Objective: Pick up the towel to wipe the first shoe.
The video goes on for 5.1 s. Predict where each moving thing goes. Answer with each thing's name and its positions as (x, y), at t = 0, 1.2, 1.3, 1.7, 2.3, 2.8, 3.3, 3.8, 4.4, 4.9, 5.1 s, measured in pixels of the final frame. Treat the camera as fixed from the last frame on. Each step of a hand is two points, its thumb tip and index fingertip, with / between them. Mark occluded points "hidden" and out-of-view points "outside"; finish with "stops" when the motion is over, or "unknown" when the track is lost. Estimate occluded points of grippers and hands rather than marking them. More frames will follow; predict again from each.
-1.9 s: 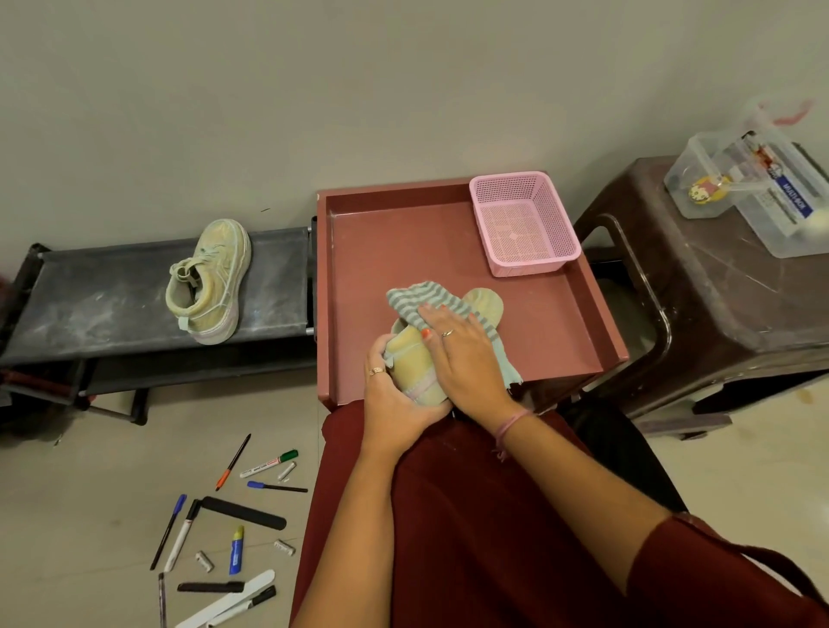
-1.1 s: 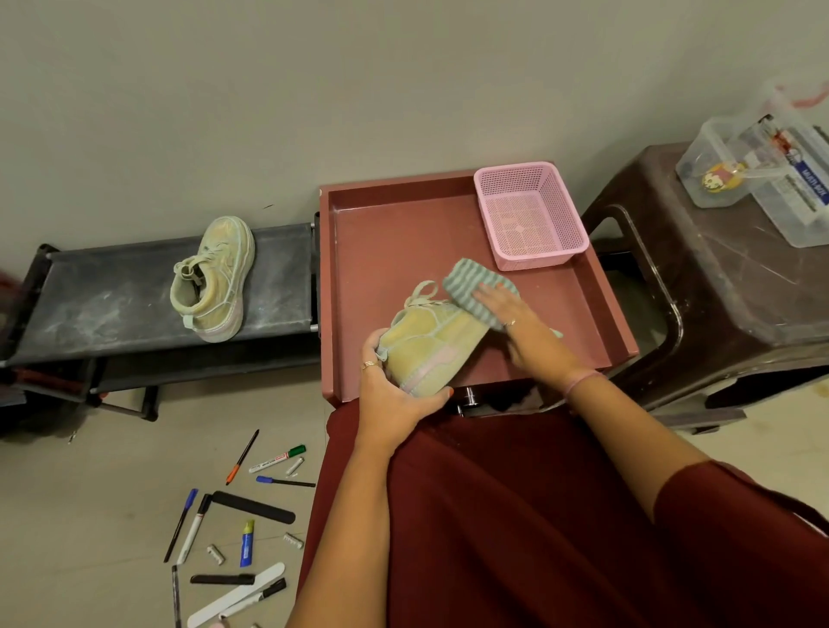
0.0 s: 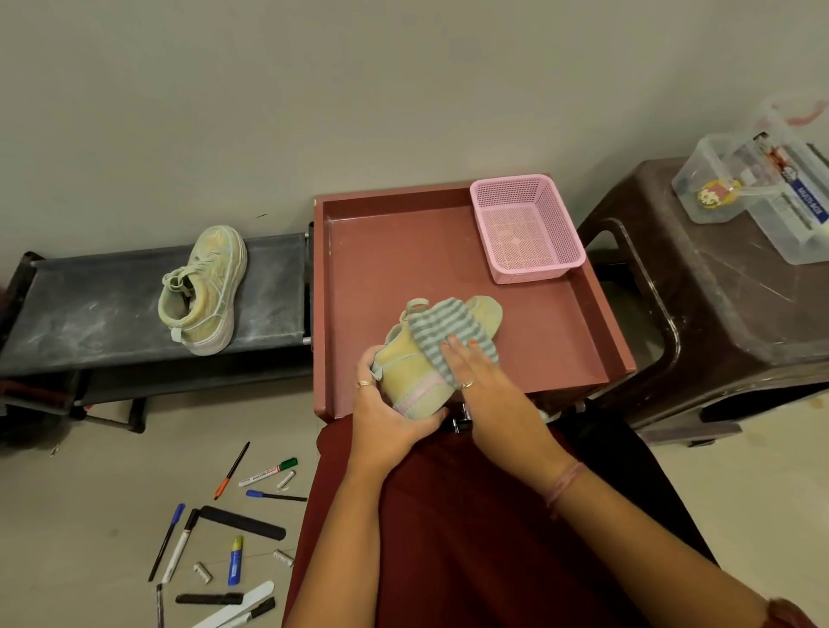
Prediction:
pale yellow-green sneaker: (425, 363) (424, 365) (424, 362) (462, 337) (414, 366) (430, 350) (418, 342) (421, 334) (425, 332) (423, 330) (404, 320)
green striped towel: (451, 331) (440, 329) (436, 326) (422, 330) (440, 341) (487, 297) (493, 319) (458, 332) (499, 313) (507, 314) (447, 338)
left hand: (447, 416)/(394, 350) (447, 418)/(396, 350) (446, 417)/(395, 349) (448, 419)/(396, 348) (442, 416)/(391, 352) (429, 413)/(385, 342) (377, 381)/(350, 305) (416, 313)/(376, 299) (414, 312)/(381, 300) (414, 311)/(384, 301) (404, 308)/(384, 300)
right hand: (480, 404)/(445, 347) (457, 378)/(433, 324) (460, 372)/(432, 319) (442, 394)/(410, 342) (463, 414)/(437, 353) (479, 344)/(478, 285) (491, 385)/(487, 316) (444, 403)/(449, 340) (484, 352)/(491, 310) (504, 356)/(503, 311) (426, 382)/(420, 342)

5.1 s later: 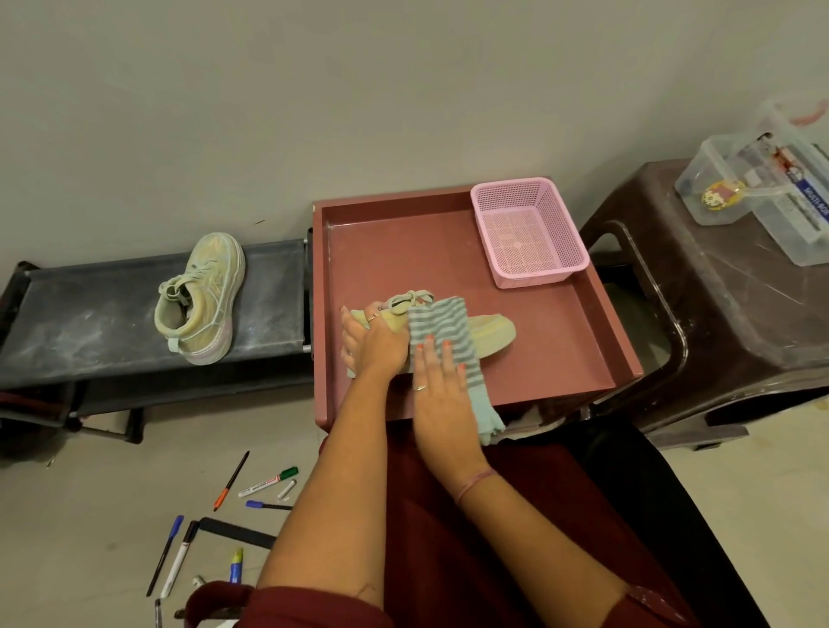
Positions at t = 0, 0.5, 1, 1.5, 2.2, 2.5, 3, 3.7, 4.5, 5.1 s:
pale yellow-green sneaker: (407, 326) (419, 333) (418, 333) (419, 334) (417, 335) (422, 337) (424, 338) (426, 338) (426, 338) (434, 351)
green striped towel: (451, 344) (469, 330) (483, 329) (496, 326) (482, 311) (494, 316) (490, 318) (501, 318) (492, 318) (545, 361)
left hand: (407, 315)/(386, 307) (389, 314)/(388, 305) (388, 313)/(389, 304) (389, 313)/(390, 305) (390, 314)/(388, 305) (392, 314)/(390, 306) (392, 318)/(392, 307) (392, 317)/(390, 307) (397, 321)/(392, 306) (418, 361)/(399, 320)
right hand: (430, 391)/(423, 349) (455, 375)/(446, 336) (459, 370)/(458, 325) (493, 372)/(497, 328) (474, 358)/(461, 325) (501, 358)/(489, 317) (498, 362)/(479, 325) (506, 383)/(495, 324) (509, 369)/(504, 314) (565, 365)/(548, 349)

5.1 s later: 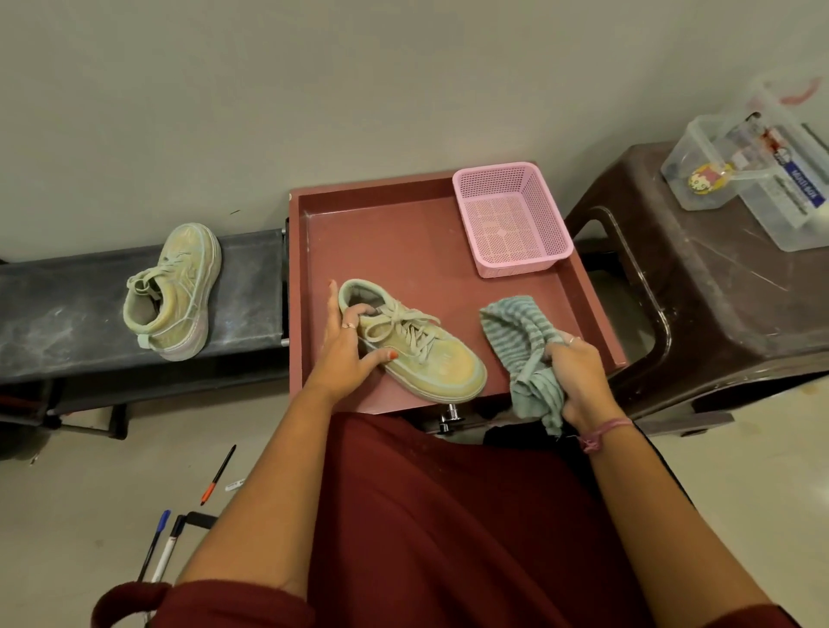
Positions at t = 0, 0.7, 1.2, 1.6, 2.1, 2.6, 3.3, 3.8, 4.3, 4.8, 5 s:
pale yellow-green sneaker: (413, 343) (401, 333) (414, 340) (406, 333) (400, 332) (415, 339) (412, 339) stops
green striped towel: (525, 352) (460, 333) (507, 350) (469, 342) (458, 346) (473, 327) (476, 316) (464, 328) (472, 381) (453, 365) (496, 363)
left hand: (396, 354)/(377, 311) (418, 330)/(379, 300) (416, 330)/(380, 301) (412, 331)/(378, 299) (412, 331)/(379, 299) (413, 331)/(377, 297) (414, 331)/(376, 297) (412, 332)/(375, 296) (403, 332)/(374, 294) stops
right hand: (544, 356)/(527, 340) (455, 365)/(445, 350) (529, 337)/(497, 321) (462, 399)/(448, 381) (453, 382)/(440, 368) (493, 345)/(476, 327) (481, 377)/(457, 336) (487, 364)/(462, 323) (478, 420)/(456, 396) (475, 413)/(441, 399) (527, 414)/(480, 385)

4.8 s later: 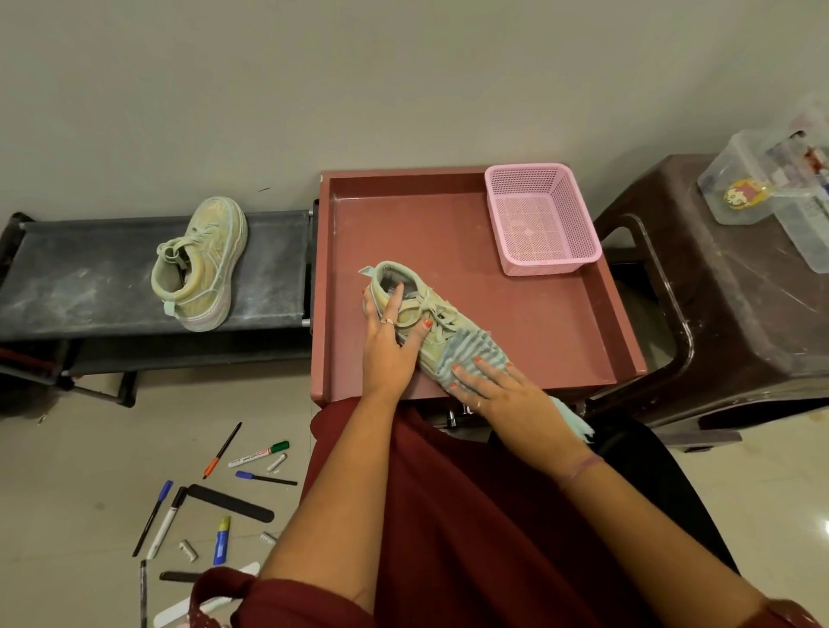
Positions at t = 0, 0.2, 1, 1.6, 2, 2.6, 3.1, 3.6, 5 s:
green striped towel: (475, 360) (519, 361) (493, 322) (527, 341) (501, 386) (505, 355) (504, 405) (484, 349) (522, 348)
left hand: (429, 319)/(401, 283) (428, 319)/(402, 282) (428, 320)/(399, 283) (430, 320)/(401, 284) (431, 323)/(402, 285) (475, 370)/(449, 367) (465, 382)/(429, 367) (446, 366)/(444, 353) (450, 368)/(432, 358)
right hand: (494, 409)/(460, 393) (546, 414)/(501, 381) (511, 375)/(478, 336) (539, 378)/(534, 319) (500, 437)/(496, 380) (508, 391)/(505, 340) (514, 416)/(497, 362) (489, 411)/(475, 356) (550, 347)/(501, 337)

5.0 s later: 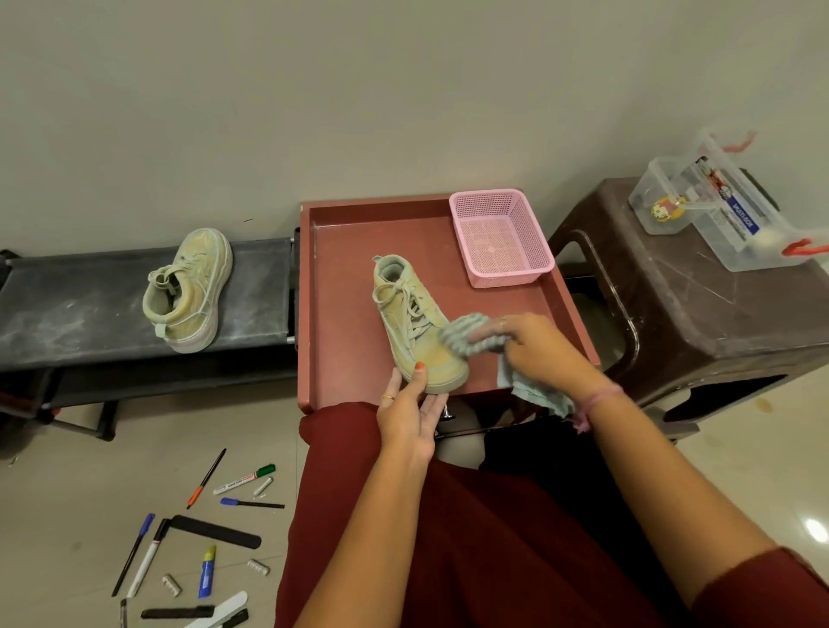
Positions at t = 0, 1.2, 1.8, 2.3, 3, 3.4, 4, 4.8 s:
pale yellow-green sneaker: (417, 324) (387, 310) (390, 300) (393, 315) (371, 310) (365, 302) (416, 313) (411, 314)
green striped towel: (486, 343) (429, 317) (427, 341) (426, 319) (408, 320) (394, 321) (435, 343) (421, 323)
left hand: (425, 367)/(409, 362) (407, 363)/(409, 357) (403, 363)/(411, 359) (397, 361)/(403, 360) (374, 345)/(387, 341) (385, 339)/(390, 341) (413, 363)/(408, 355) (401, 346)/(382, 338)
right hand: (509, 340)/(467, 335) (439, 369)/(416, 319) (413, 399)/(396, 356) (446, 362)/(420, 299) (432, 373)/(403, 309) (422, 375)/(378, 314) (444, 401)/(422, 336) (440, 371)/(409, 327)

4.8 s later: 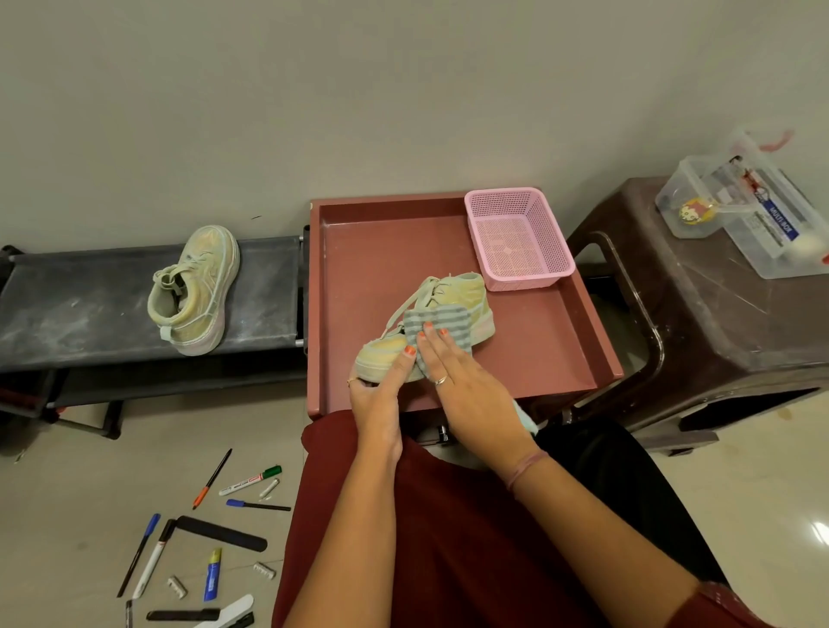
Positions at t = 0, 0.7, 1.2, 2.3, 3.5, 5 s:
pale yellow-green sneaker: (427, 321) (419, 328) (416, 337) (420, 327) stops
green striped towel: (438, 331) (433, 337) (468, 290) (418, 317) (446, 349) (495, 321)
left hand: (417, 355)/(396, 345) (397, 350)/(381, 348) (396, 349)/(375, 343) (390, 346)/(381, 344) stops
right hand: (458, 382)/(426, 335) (422, 374)/(404, 332) (481, 313)/(455, 270) (436, 370)/(399, 318) (442, 404)/(435, 343) (504, 376)/(490, 316)

